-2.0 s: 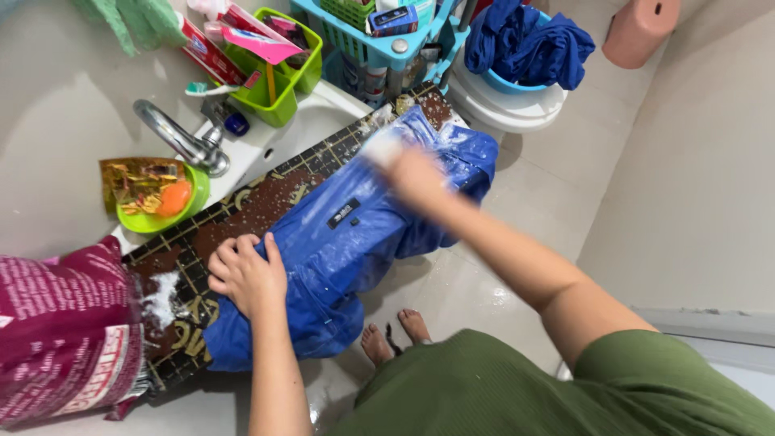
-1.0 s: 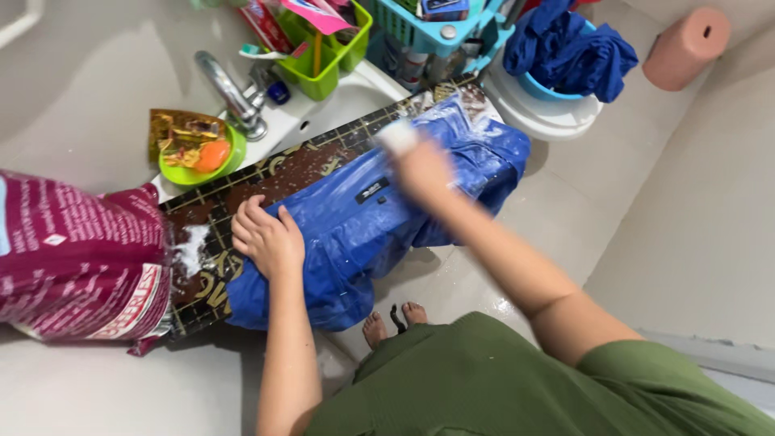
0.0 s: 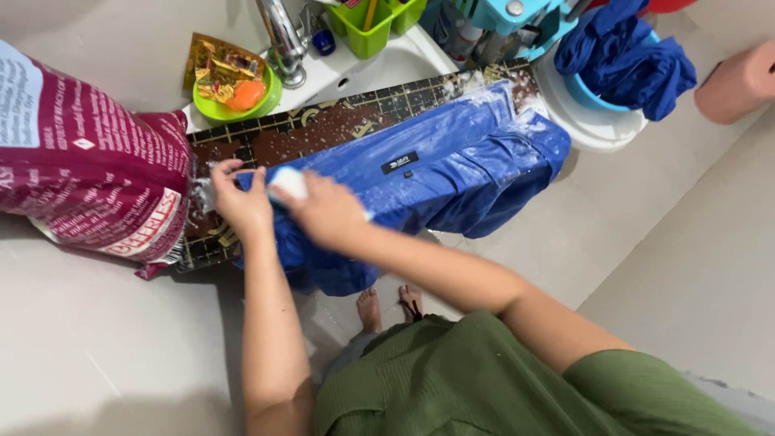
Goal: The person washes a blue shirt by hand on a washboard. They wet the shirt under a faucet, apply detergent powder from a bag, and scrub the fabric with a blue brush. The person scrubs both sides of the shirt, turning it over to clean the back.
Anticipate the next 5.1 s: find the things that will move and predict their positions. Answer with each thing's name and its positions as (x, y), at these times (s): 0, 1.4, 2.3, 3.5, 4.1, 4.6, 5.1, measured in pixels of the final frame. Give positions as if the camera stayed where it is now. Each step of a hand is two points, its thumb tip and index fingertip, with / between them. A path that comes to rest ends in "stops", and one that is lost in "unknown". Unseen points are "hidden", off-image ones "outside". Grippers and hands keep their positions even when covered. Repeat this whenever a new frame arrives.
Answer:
blue shirt: (406, 184) (392, 186) (393, 188) (423, 200) (581, 217) (744, 221) (684, 205)
blue and white scrub brush: (297, 190) (538, 107) (469, 145) (313, 135) stops
left hand: (263, 169)/(238, 163) (259, 163)/(244, 164) (262, 166)/(247, 165) (334, 168)/(342, 153) (606, 195)/(605, 145) (556, 159)/(560, 154) (530, 122)/(525, 119)
right hand: (287, 205)/(272, 186) (520, 104)/(546, 113) (460, 160)/(461, 139) (407, 123)/(385, 116) (640, 179)/(640, 160) outside outside

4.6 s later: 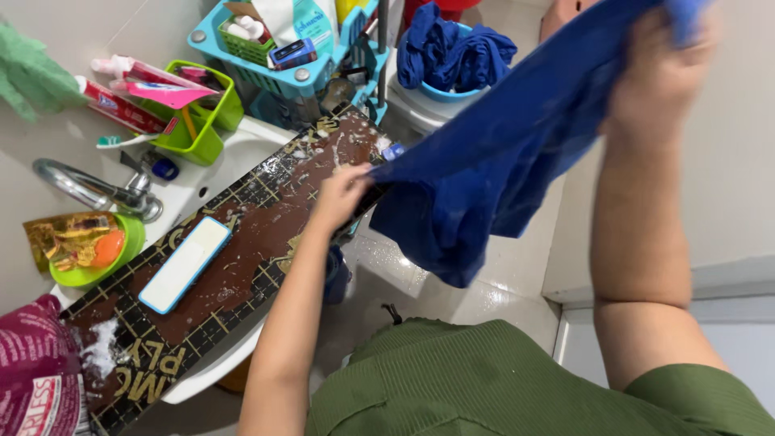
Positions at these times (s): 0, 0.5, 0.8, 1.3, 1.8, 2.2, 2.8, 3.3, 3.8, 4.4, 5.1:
blue shirt: (509, 151) (450, 170) (318, 235) (311, 249) (320, 251) (325, 221) (303, 240) (305, 239) (306, 238) (301, 242) (311, 224)
blue and white scrub brush: (185, 264) (185, 264) (185, 264) (185, 264) (209, 245) (235, 240) (300, 167) (326, 151) (367, 146) (367, 148) (276, 281)
left hand: (371, 179)/(374, 171) (238, 203)/(238, 202) (217, 259)/(189, 273) (227, 273)/(208, 286) (228, 271)/(211, 285) (220, 269)/(207, 283) (220, 283)/(215, 293) (217, 278)/(204, 298) (217, 277)/(202, 298) (214, 278)/(199, 298) (215, 275)/(205, 292)
right hand: (650, 25)/(648, 25) outside (360, 119)/(363, 113) (219, 238)/(196, 226) (228, 262)/(183, 221) (245, 264)/(232, 246) (298, 191)/(289, 173) (327, 180)/(329, 164) (363, 166)/(351, 143) (359, 170)/(349, 151) (290, 303)/(265, 294)

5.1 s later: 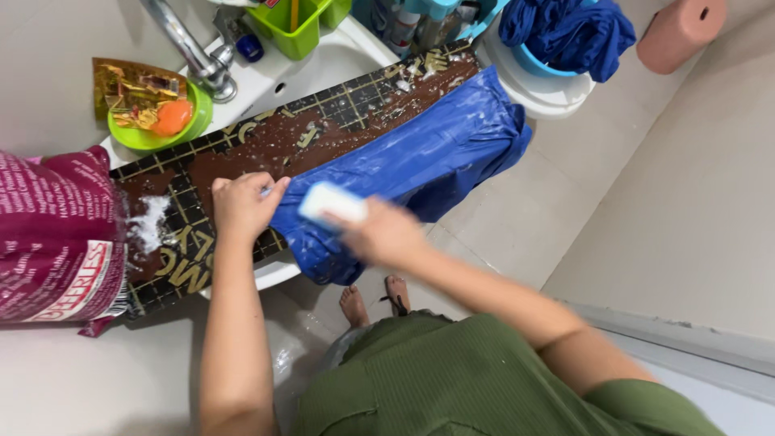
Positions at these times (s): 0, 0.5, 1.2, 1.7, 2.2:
blue shirt: (402, 167) (401, 161) (385, 179) (381, 177) (372, 180)
blue and white scrub brush: (337, 208) (358, 185) (504, 89) (492, 90) (411, 126)
left hand: (289, 180)/(270, 192) (283, 183)/(267, 195) (285, 179)/(267, 191) (282, 189)/(263, 192) (263, 196)/(248, 210)
right hand: (356, 240)/(334, 221) (365, 211)/(360, 192) (483, 120)/(486, 99) (476, 114)/(482, 80) (400, 158)/(391, 128)

